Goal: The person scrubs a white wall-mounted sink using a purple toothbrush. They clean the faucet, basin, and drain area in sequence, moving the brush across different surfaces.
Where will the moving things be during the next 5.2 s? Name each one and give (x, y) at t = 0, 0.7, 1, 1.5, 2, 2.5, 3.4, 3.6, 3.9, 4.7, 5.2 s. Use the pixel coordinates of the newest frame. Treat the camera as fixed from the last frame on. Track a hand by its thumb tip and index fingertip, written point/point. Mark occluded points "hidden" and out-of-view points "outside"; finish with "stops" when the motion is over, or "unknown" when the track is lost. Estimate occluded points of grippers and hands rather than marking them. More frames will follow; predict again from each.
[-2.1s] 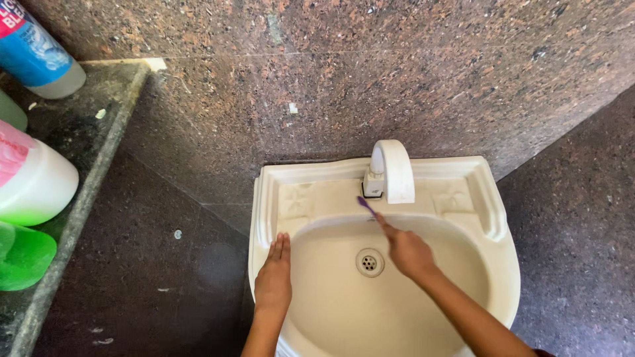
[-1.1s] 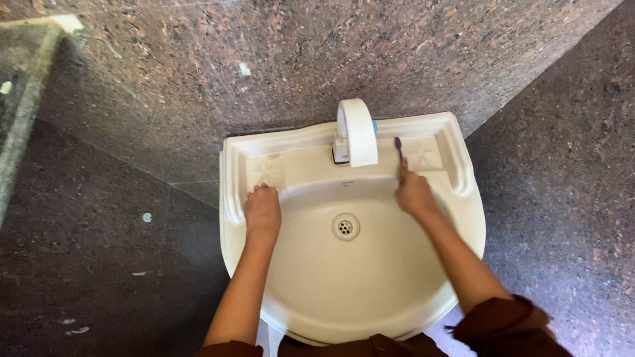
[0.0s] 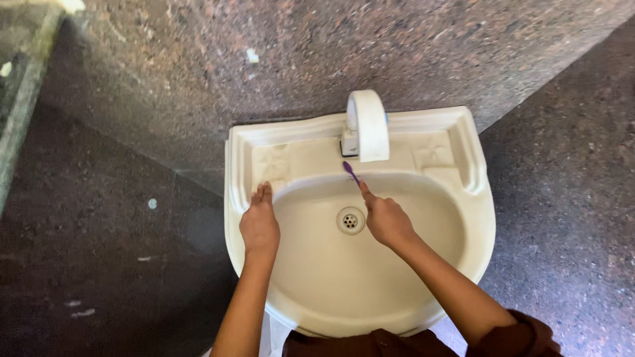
purple toothbrush: (356, 179) (284, 186) (272, 168) (275, 192) (263, 216) (272, 235) (434, 284) (470, 250) (474, 253) (487, 220) (488, 284)
left hand: (261, 214)/(264, 185) (262, 242)/(258, 221) (258, 243)/(258, 224) (242, 250)/(247, 237) (223, 264)/(223, 262) (226, 267)/(227, 264) (266, 247)/(252, 223) (268, 247)/(250, 222) (265, 250)/(250, 217) stops
right hand: (373, 208)/(364, 181) (321, 197)/(291, 180) (297, 184)/(269, 162) (308, 209)/(280, 186) (296, 222)/(263, 220) (301, 233)/(288, 235) (460, 281)/(432, 284) (494, 257)/(484, 256) (509, 277)/(490, 265) (501, 251)/(494, 227) (477, 311)/(485, 290)

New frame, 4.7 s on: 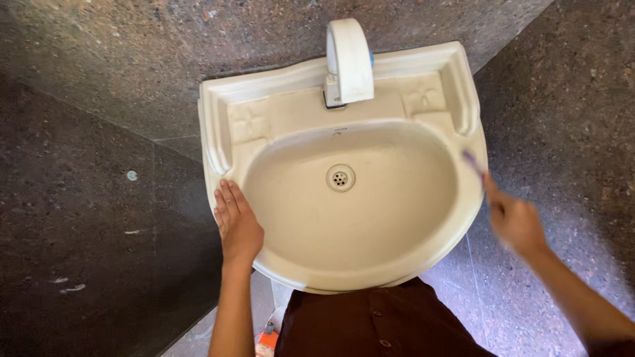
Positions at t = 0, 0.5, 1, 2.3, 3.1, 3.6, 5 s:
purple toothbrush: (481, 173) (481, 238) (478, 238) (453, 139) (474, 137) (480, 136) (404, 176)
left hand: (246, 218)/(228, 183) (243, 220)/(228, 183) (243, 222)/(227, 184) (245, 215)/(228, 185) (237, 220)/(231, 181) (235, 208)/(239, 170) (243, 196)/(252, 158)
right hand: (496, 203)/(489, 180) (470, 265)/(479, 244) (471, 265)/(482, 239) (473, 172)/(459, 141) (481, 177)/(476, 142) (481, 159)/(478, 154) (412, 193)/(410, 189)

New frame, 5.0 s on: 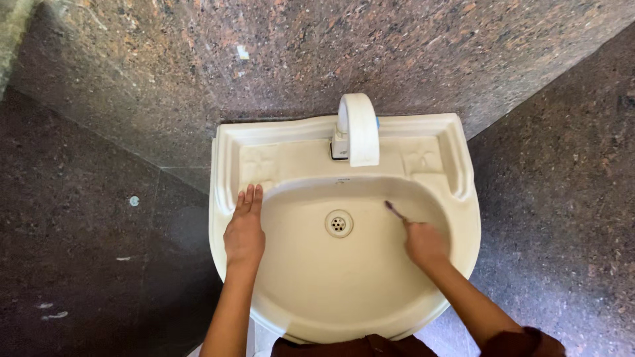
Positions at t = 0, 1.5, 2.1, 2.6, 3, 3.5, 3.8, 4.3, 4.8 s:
purple toothbrush: (401, 216) (353, 239) (317, 254) (381, 195) (335, 205) (387, 276) (425, 194) (407, 277) (408, 239)
left hand: (244, 225)/(257, 187) (246, 227)/(251, 198) stops
right hand: (408, 233)/(406, 229) (374, 247)/(356, 245) (344, 253)/(328, 254) (395, 199)/(386, 195) (350, 226)/(340, 220) (406, 273)/(391, 278) (438, 189)/(434, 191) (433, 275)/(418, 276) (424, 245)/(412, 247)

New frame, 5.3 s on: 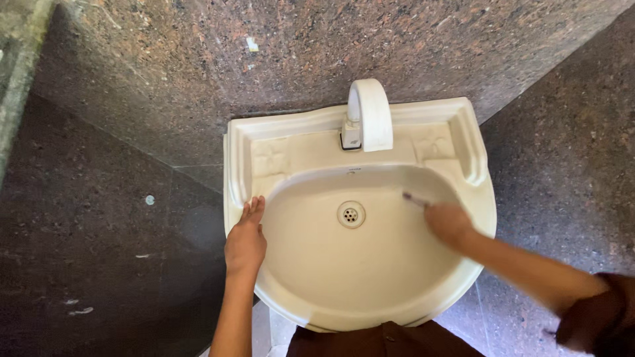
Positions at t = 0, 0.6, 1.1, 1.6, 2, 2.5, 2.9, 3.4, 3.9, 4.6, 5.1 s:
purple toothbrush: (421, 202) (424, 214) (409, 241) (341, 290) (415, 232) (395, 239) (319, 273) (379, 241) (373, 230) (398, 194) (371, 171)
right hand: (427, 218)/(430, 220) (435, 238)/(430, 230) (418, 259)/(406, 250) (368, 298)/(345, 293) (423, 254)/(414, 234) (402, 267)/(389, 247) (356, 299)/(334, 287) (391, 262)/(372, 249) (390, 255)/(373, 235) (422, 206)/(403, 192) (402, 175)/(381, 169)

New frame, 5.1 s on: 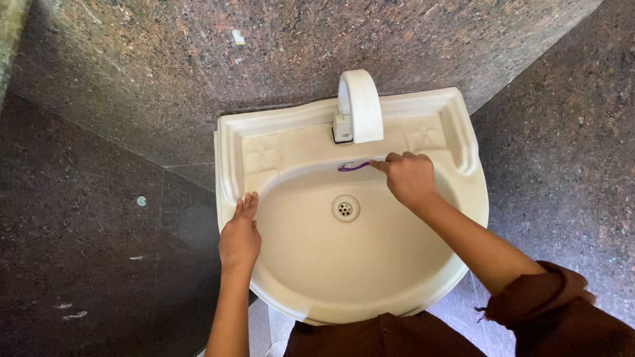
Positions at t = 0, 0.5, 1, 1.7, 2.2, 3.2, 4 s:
purple toothbrush: (363, 165) (356, 185) (356, 183) (347, 200) (358, 180) (356, 170) (389, 159)
right hand: (395, 168)/(374, 162) (363, 199)/(359, 184) (370, 203)/(368, 179) (349, 198)/(340, 195) (364, 192)/(368, 191) (369, 172)/(371, 170) (402, 161)/(402, 159)

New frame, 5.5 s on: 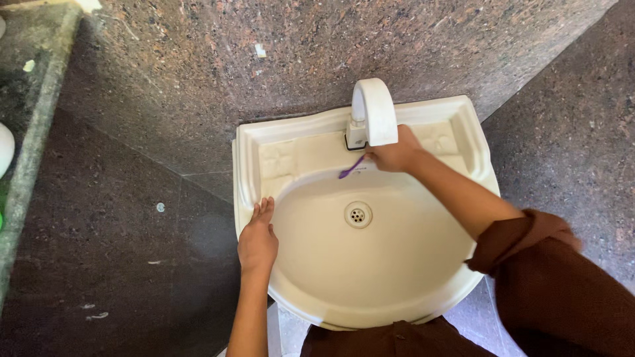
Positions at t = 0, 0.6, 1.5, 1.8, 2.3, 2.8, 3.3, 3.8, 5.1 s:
purple toothbrush: (358, 162) (345, 170) (353, 185) (334, 174) (383, 181) (402, 175) (362, 179) (382, 184) (312, 195)
right hand: (368, 157)/(370, 154) (359, 170)/(364, 171) (360, 186)/(364, 185) (345, 177)/(355, 178) (391, 187)/(392, 187) (411, 186)/(408, 183) (372, 190)/(375, 195) (386, 198)/(385, 204) (318, 200)/(319, 202)

